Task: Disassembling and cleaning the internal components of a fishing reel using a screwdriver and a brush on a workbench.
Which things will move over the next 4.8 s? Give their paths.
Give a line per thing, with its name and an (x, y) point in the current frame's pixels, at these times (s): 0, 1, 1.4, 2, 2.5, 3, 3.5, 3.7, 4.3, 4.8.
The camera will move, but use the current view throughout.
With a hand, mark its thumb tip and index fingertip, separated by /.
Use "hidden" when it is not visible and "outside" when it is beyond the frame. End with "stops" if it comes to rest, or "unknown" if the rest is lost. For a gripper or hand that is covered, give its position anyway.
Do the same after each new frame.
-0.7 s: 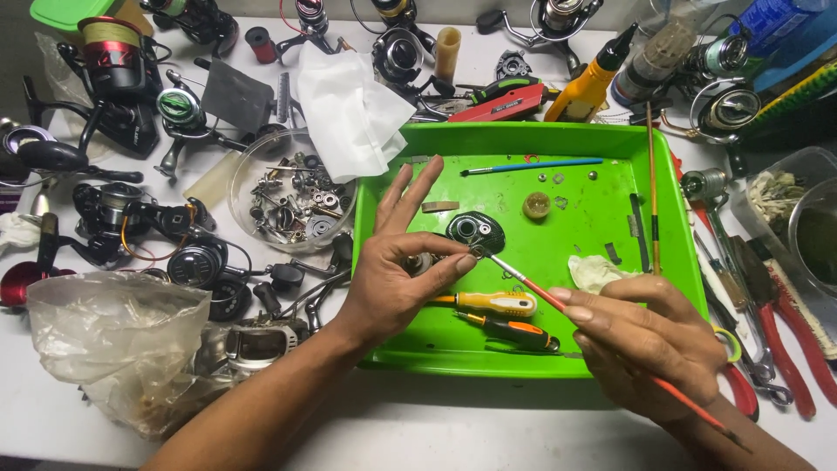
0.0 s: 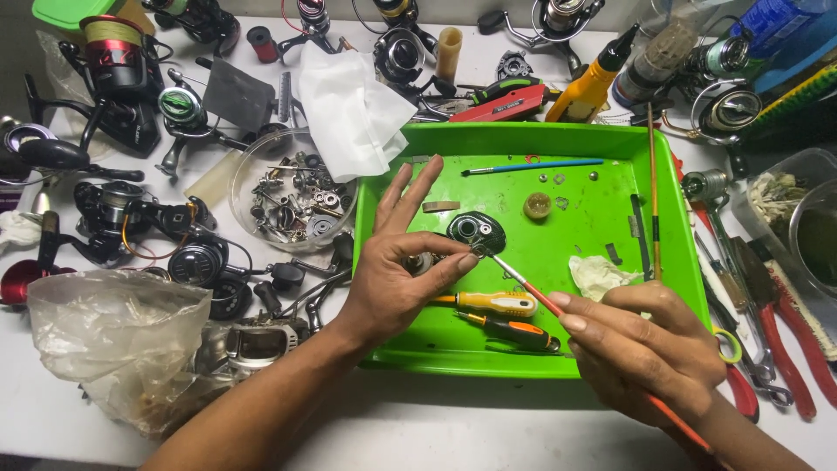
red-handled paintbrush: (604, 355) (614, 350) (631, 357) (591, 358) (610, 243) (598, 246) (603, 247) (604, 248) (601, 258) (584, 260)
small metal ring part: (477, 249) (483, 255) (490, 263) (477, 250) (472, 242) (452, 230) (431, 232) (417, 247) (423, 261) (415, 258)
left hand: (470, 257)/(472, 259) (475, 263)/(475, 260) (481, 269)/(485, 264) (469, 257)/(472, 258) (461, 249)/(467, 245) (446, 236)/(451, 235) (423, 239)/(427, 238) (413, 251)/(414, 252) (416, 268)/(421, 266) (409, 265)/(417, 259)
right hand: (579, 327)/(569, 311) (588, 334)/(580, 316) (591, 334)/(581, 317) (574, 329)/(555, 318) (619, 261)/(589, 207) (597, 262)/(581, 229) (596, 262)/(585, 240) (594, 256)/(591, 235) (577, 258)/(581, 222) (414, 269)/(423, 240)

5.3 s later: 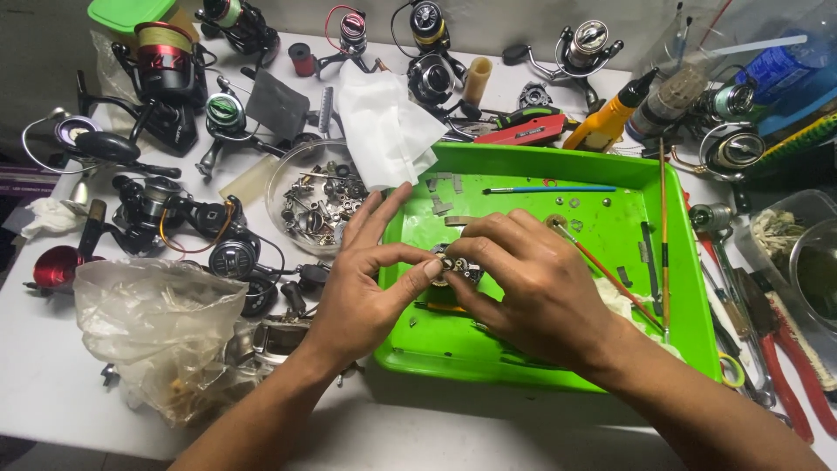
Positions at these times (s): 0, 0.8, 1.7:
left hand: (438, 266)/(443, 265) (426, 261)/(429, 250) (433, 274)/(431, 261)

